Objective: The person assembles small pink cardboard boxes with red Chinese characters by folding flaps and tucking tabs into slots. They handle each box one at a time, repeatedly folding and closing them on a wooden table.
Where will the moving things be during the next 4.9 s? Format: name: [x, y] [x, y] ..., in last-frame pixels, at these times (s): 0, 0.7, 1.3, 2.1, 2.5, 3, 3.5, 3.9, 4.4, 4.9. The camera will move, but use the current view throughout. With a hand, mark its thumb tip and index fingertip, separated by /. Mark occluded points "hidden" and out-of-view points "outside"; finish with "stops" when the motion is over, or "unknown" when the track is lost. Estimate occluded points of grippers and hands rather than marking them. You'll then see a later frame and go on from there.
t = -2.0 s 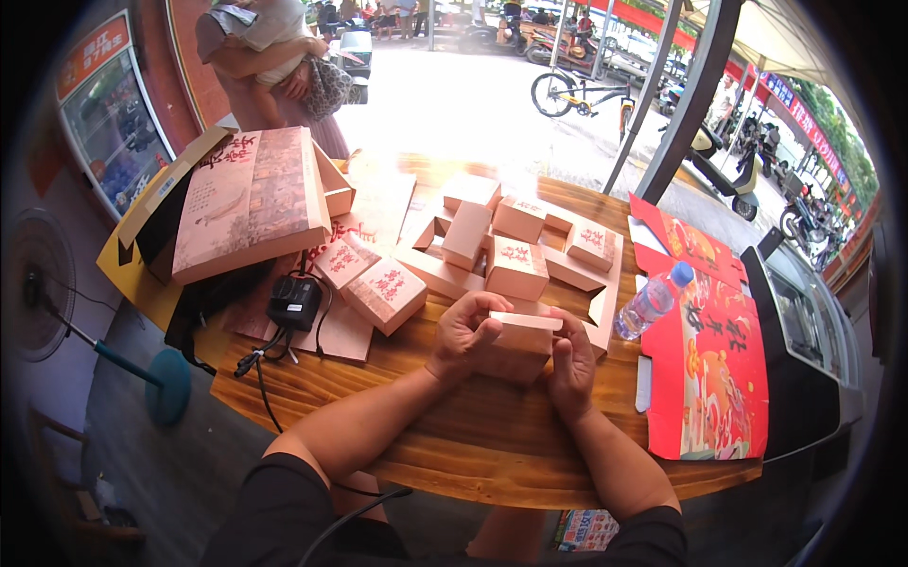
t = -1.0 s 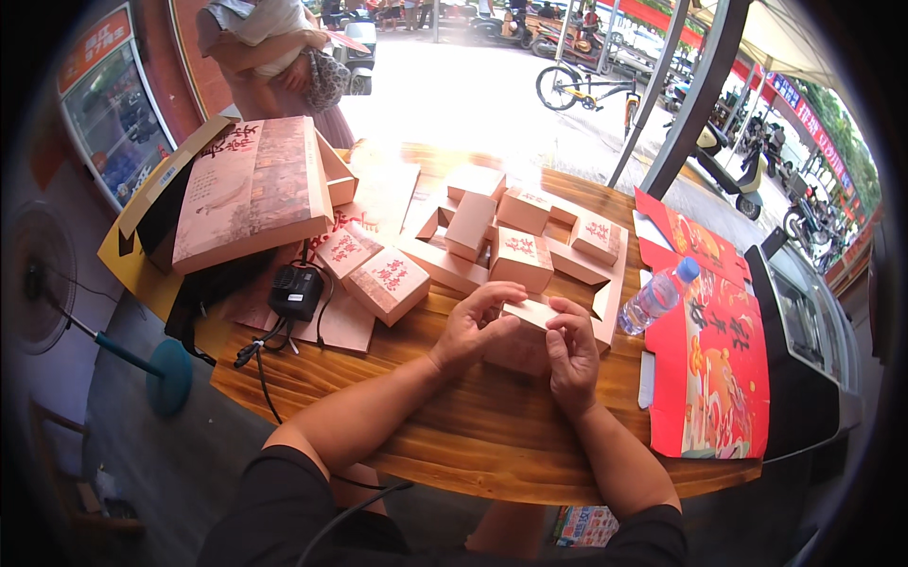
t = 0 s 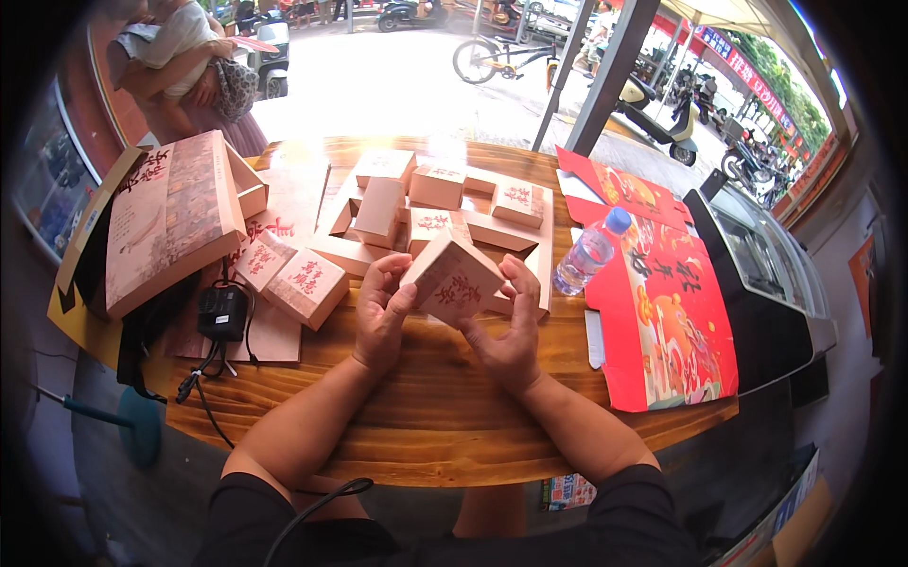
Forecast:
left hand: [411, 286]/[408, 259] [419, 290]/[428, 263] [377, 266]/[412, 256] [402, 272]/[413, 250] [411, 279]/[418, 257] [409, 276]/[413, 250] [396, 276]/[414, 254] [389, 270]/[414, 245] [376, 275]/[425, 246] [423, 281]/[412, 256]
right hand: [460, 320]/[505, 261] [474, 310]/[497, 261] [499, 298]/[492, 265] [479, 306]/[503, 263] [491, 301]/[504, 280] [502, 324]/[506, 287] [491, 328]/[506, 288] [494, 315]/[513, 266] [490, 300]/[515, 254] [497, 308]/[512, 259]

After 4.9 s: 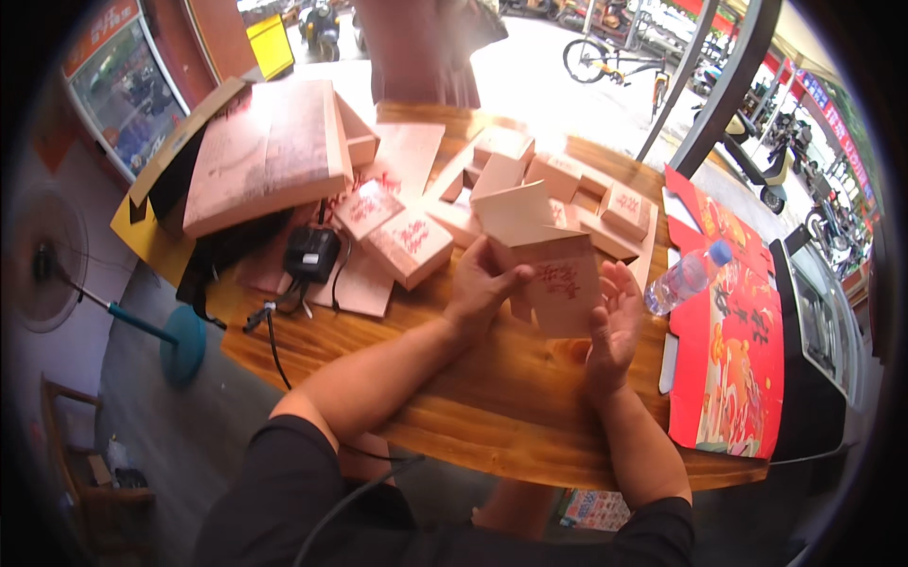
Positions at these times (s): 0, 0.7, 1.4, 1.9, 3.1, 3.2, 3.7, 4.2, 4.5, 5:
small pink cardboard box with red characters: [553, 276] [558, 292] [554, 313] [550, 320] [556, 326] [556, 326] [551, 327] [553, 328] [554, 329] [539, 324]
left hand: [532, 262]/[522, 235] [530, 264]/[523, 233] [535, 278]/[540, 239] [541, 284]/[540, 263] [545, 307]/[550, 254] [546, 307]/[550, 254] [544, 301]/[556, 281] [545, 302]/[555, 287] [547, 305]/[554, 293] [538, 287]/[548, 271]
right hand: [598, 307]/[617, 262] [596, 295]/[592, 278] [588, 311]/[597, 280] [589, 304]/[597, 281] [593, 299]/[597, 296] [594, 296]/[598, 293] [589, 300]/[596, 298] [591, 301]/[598, 298] [595, 299]/[598, 294] [580, 304]/[584, 295]

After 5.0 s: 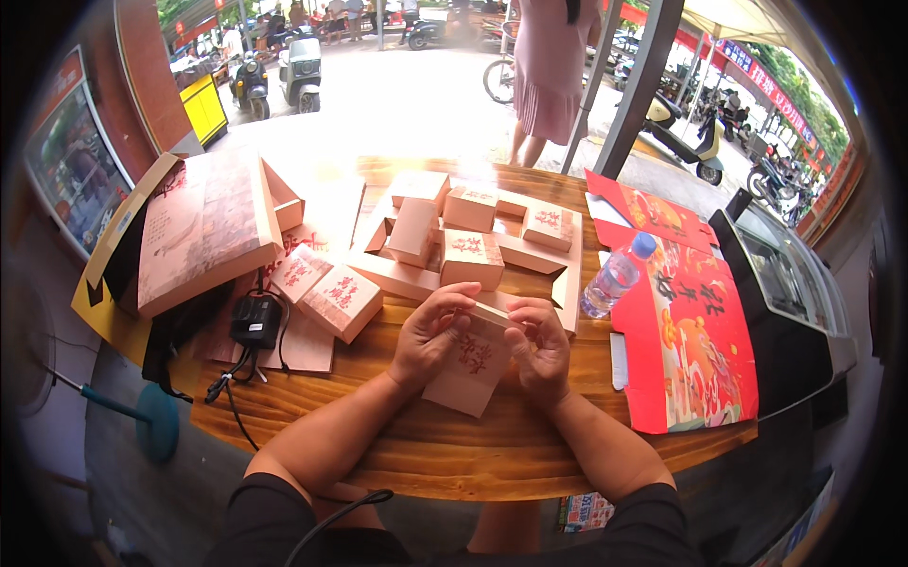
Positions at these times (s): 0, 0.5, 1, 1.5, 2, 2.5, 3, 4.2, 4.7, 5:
small pink cardboard box with red characters: [474, 356] [471, 360] [497, 345] [473, 323] [478, 332] [476, 342] [480, 342] [473, 326] [477, 301] [471, 300]
left hand: [466, 322]/[473, 305] [466, 320]/[471, 310] [452, 356]/[484, 294] [440, 344]/[458, 282] [461, 325]/[469, 306] [459, 325]/[460, 310] [463, 332]/[463, 310] [431, 301]/[442, 287] [419, 294]/[432, 271] [419, 294]/[433, 270]
right hand: [511, 329]/[513, 320] [506, 334]/[506, 326] [531, 310]/[517, 307] [526, 337]/[510, 294] [504, 325]/[502, 320] [504, 329]/[504, 313] [500, 341]/[499, 323] [482, 349]/[510, 289] [485, 337]/[503, 284] [481, 340]/[498, 292]

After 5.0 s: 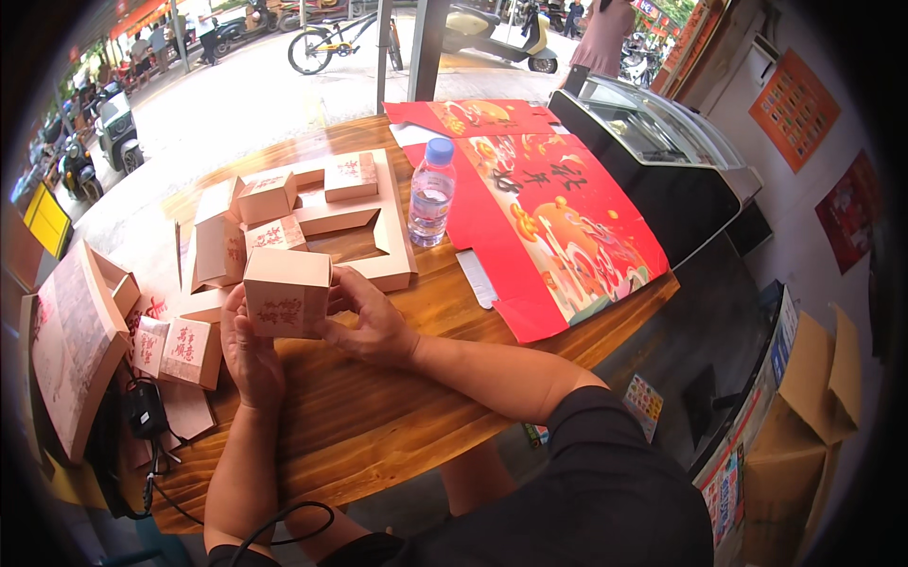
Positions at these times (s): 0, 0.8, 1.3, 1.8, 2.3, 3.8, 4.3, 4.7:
left hand: [235, 316]/[245, 283] [252, 321]/[257, 286] [247, 320]/[248, 284] [240, 323]/[242, 283] [227, 323]/[245, 284] [235, 305]/[239, 274] [261, 312]/[225, 280] [258, 311]/[243, 289]
right hand: [316, 327]/[311, 271] [318, 322]/[316, 271] [317, 324]/[317, 265] [314, 323]/[315, 269] [311, 336]/[315, 283] [330, 297]/[339, 241] [336, 285]/[346, 243] [337, 292]/[341, 250]

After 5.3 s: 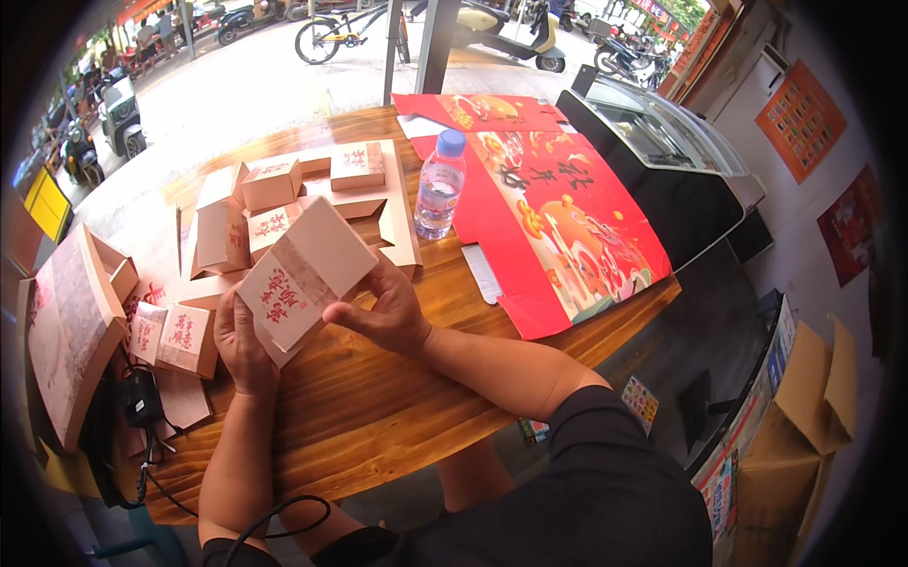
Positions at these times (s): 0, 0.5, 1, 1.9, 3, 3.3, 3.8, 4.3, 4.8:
small pink cardboard box with red characters: [288, 293] [305, 288] [295, 303] [309, 307] [328, 299] [323, 309] [330, 325] [325, 331] [337, 336]
left hand: [236, 298]/[252, 283] [226, 315]/[270, 287] [271, 298]/[273, 274] [251, 290]/[273, 280] [288, 306]/[270, 257] [282, 303]/[283, 268] [289, 300]/[290, 290] [292, 301]/[291, 281] [312, 316]/[297, 279]
right hand: [328, 313]/[335, 256] [348, 259]/[351, 233] [323, 299]/[336, 239] [347, 304]/[324, 278] [336, 296]/[351, 229] [346, 294]/[340, 251] [351, 285]/[348, 265] [344, 289]/[336, 278] [357, 285]/[352, 274]

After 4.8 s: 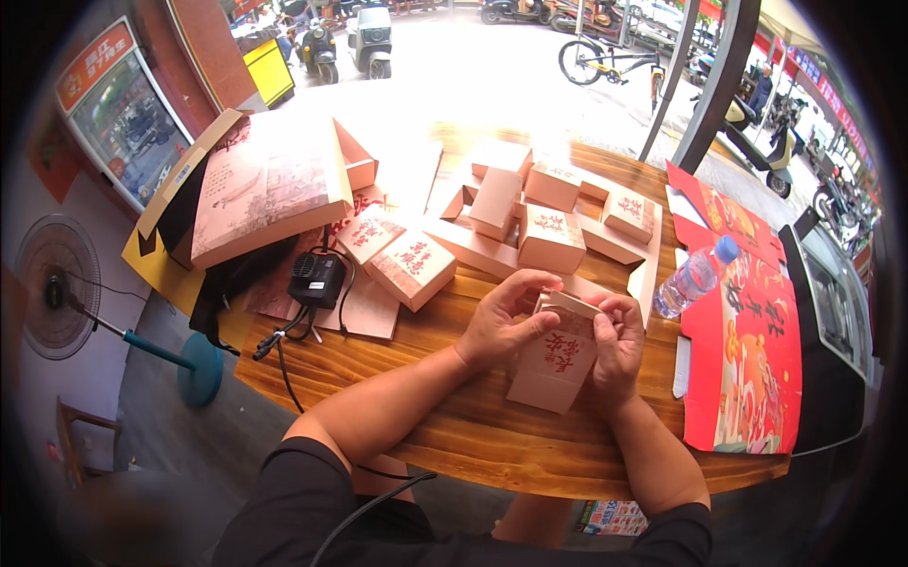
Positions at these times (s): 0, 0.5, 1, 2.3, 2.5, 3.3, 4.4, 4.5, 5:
small pink cardboard box with red characters: [559, 349] [553, 345] [542, 335] [558, 298] [579, 292] [570, 308] [563, 314] stops
left hand: [551, 320]/[555, 282] [547, 311]/[554, 280] [528, 280]/[535, 280] [510, 265]/[525, 261] [534, 281]/[533, 255] [546, 307]/[548, 270] [542, 309]/[550, 297] [542, 303]/[548, 301] [541, 297]/[538, 267]
right hand: [598, 318]/[601, 307] [594, 316]/[594, 310] [566, 331]/[578, 294] [537, 358]/[556, 305] [570, 338]/[588, 298] [592, 318]/[586, 289] [583, 323]/[581, 314] [588, 319]/[583, 307] [593, 319]/[591, 292]

